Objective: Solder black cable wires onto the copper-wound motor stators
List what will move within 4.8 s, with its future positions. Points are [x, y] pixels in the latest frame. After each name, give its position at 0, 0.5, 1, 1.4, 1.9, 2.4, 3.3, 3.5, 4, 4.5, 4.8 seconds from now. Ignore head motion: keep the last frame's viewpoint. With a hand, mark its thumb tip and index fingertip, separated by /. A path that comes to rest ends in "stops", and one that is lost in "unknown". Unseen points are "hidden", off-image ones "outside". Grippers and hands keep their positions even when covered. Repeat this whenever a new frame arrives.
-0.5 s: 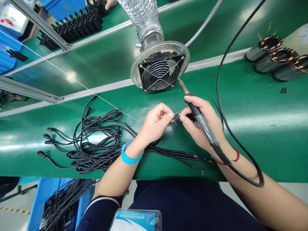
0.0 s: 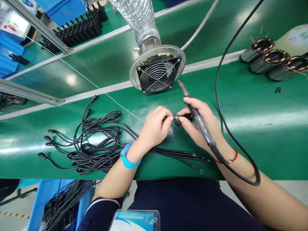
soldering iron: [200, 120] [234, 154] [232, 157] [230, 156] [219, 135] [200, 131] [196, 131] [195, 125] [230, 162] [232, 165] [230, 165]
black cable: [128, 128] [134, 131] [137, 131] [137, 131] [136, 130] [135, 131] [130, 130] [130, 129] [133, 131] stops
thin silver solder wire: [94, 85] [105, 98] [111, 101] [112, 102] [109, 101] [104, 99] [99, 92] [100, 93] [106, 99] [109, 102] [110, 103]
left hand: [170, 116]/[171, 122] [171, 121]/[172, 126] [172, 121]/[172, 125] [172, 120]/[172, 124] [172, 120]/[173, 124] [172, 120]/[173, 124] [169, 120]/[172, 123] [170, 120]/[172, 123] [172, 124]/[175, 127] stops
right hand: [181, 117]/[183, 99] [204, 142]/[209, 131] [203, 145]/[203, 137] [203, 145]/[203, 135] [196, 127]/[195, 108] [184, 124]/[184, 107] [184, 125]/[181, 112] [183, 120]/[182, 106] [202, 146]/[208, 137] [204, 151]/[204, 146] [200, 152]/[204, 143]

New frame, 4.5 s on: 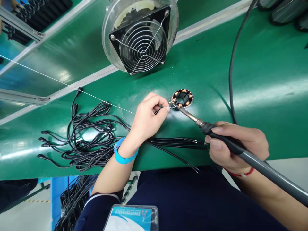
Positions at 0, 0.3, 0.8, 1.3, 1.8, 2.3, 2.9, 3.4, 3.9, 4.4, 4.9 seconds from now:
soldering iron: [243, 153] [241, 153] [242, 153] [231, 127] [214, 113] [198, 110] [197, 109] [203, 105] [217, 107] outside outside
copper-wound motor stator: [182, 99] [182, 99] [182, 99] [182, 99] [181, 100] [181, 105] [179, 107] [176, 104] [120, 81] stops
black cable: [121, 122] [122, 122] [122, 122] [122, 122] [119, 122] [155, 129] [162, 128] [153, 128] [136, 107] [136, 104] [136, 104]
thin silver solder wire: [81, 91] [82, 92] [83, 93] [81, 92] [73, 89] [65, 92] [61, 88] [56, 79] [30, 84] [39, 95] [25, 101]
left hand: [165, 108]/[168, 111] [166, 108]/[168, 110] [166, 108]/[168, 110] [167, 107]/[168, 110] [167, 106]/[166, 102] [169, 103]/[163, 105] [182, 102]/[171, 109] [162, 94]/[164, 100] [108, 89]/[111, 89] [120, 103]/[121, 108] [114, 117]/[113, 122]
right hand: [205, 138]/[206, 131] [200, 139]/[205, 128] [202, 138]/[207, 127] [199, 118]/[203, 94] [187, 107]/[180, 83] [182, 110]/[175, 90] [182, 107]/[177, 89] [187, 100]/[186, 79] [195, 100]/[190, 85] outside/[303, 74] outside

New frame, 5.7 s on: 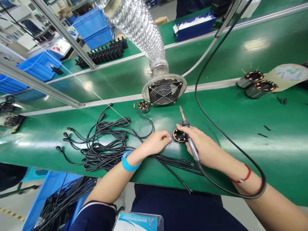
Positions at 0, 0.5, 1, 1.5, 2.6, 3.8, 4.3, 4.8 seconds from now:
soldering iron: [190, 141] [189, 144] [189, 145] [190, 145] [212, 140] [208, 148] [201, 148] [217, 162]
black cable: [173, 173] [173, 173] [173, 173] [173, 173] [179, 153] [178, 147] [171, 143] [158, 132]
thin silver solder wire: [99, 97] [105, 95] [105, 105] [108, 102] [111, 99] [110, 104] [109, 100] [114, 104]
left hand: [172, 138]/[170, 142] [178, 130]/[174, 135] [172, 139]/[172, 142] [169, 143]/[168, 147] [177, 157]/[177, 160] [185, 139]/[178, 144] [179, 140]/[175, 143] [168, 131]/[168, 133]
right hand: [190, 140]/[177, 127] [179, 143]/[175, 131] [179, 144]/[176, 131] [179, 143]/[176, 130] [193, 137]/[193, 123] [187, 144]/[189, 129] [183, 141]/[188, 126] [195, 150]/[199, 144]

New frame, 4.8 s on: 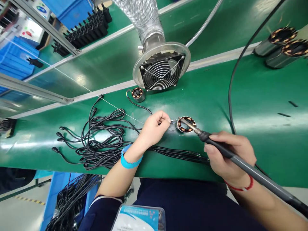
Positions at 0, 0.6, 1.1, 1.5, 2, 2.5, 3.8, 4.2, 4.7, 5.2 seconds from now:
soldering iron: [233, 157] [229, 156] [228, 156] [211, 137] [192, 132] [197, 131] [227, 168] [225, 166] [217, 153] [200, 142]
black cable: [156, 125] [158, 125] [159, 124] [160, 124] [161, 124] [160, 127] stops
thin silver solder wire: [96, 95] [103, 100] [105, 101] [105, 101] [101, 100] [101, 88] [105, 102] stops
left hand: [169, 121]/[168, 124] [169, 121]/[168, 124] [169, 121]/[169, 124] [170, 120]/[169, 124] [170, 120]/[170, 123] [171, 125]/[171, 128] stops
right hand: [202, 143]/[208, 136] [199, 145]/[203, 138] [199, 142]/[204, 135] [190, 128]/[187, 109] [180, 126]/[177, 109] [177, 125]/[179, 107] [201, 152]/[201, 148] [197, 150]/[199, 146] [193, 139]/[196, 126] [184, 132]/[182, 115]

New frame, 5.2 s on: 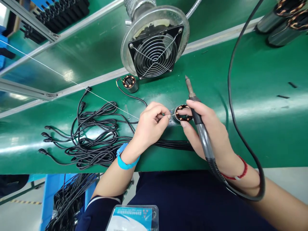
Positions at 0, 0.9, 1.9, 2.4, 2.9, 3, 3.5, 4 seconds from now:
soldering iron: [202, 130] [191, 133] [204, 132] [203, 125] [240, 164] [239, 164] [237, 163] [232, 153]
black cable: [159, 118] [160, 125] [161, 122] [159, 119] [164, 121] stops
thin silver solder wire: [89, 90] [84, 95] [89, 79] [89, 89] [96, 89] [98, 90] stops
left hand: [165, 116]/[170, 119] [178, 120]/[171, 121] [168, 118]/[172, 122] [167, 117]/[171, 119] [169, 117]/[175, 120] stops
right hand: [183, 121]/[182, 101] [181, 121]/[179, 106] [182, 125]/[181, 107] [184, 117]/[186, 97] [206, 144]/[208, 136] [205, 145]/[206, 139] [202, 146]/[204, 139] [199, 136]/[207, 122]

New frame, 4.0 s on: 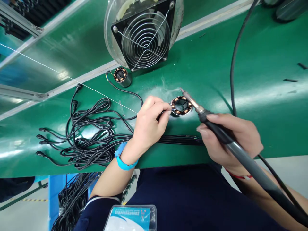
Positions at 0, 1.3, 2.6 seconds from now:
soldering iron: [234, 147] [194, 114] [195, 124]
copper-wound motor stator: [181, 107] [179, 107] [179, 115]
black cable: [160, 116] [156, 121] [160, 122]
thin silver solder wire: [83, 85] [66, 92] [59, 92]
left hand: [165, 110]/[171, 112] [170, 110]/[164, 115] [176, 111]/[171, 121]
right hand: [197, 130]/[206, 114] [183, 111]/[173, 89] [178, 112]/[174, 100]

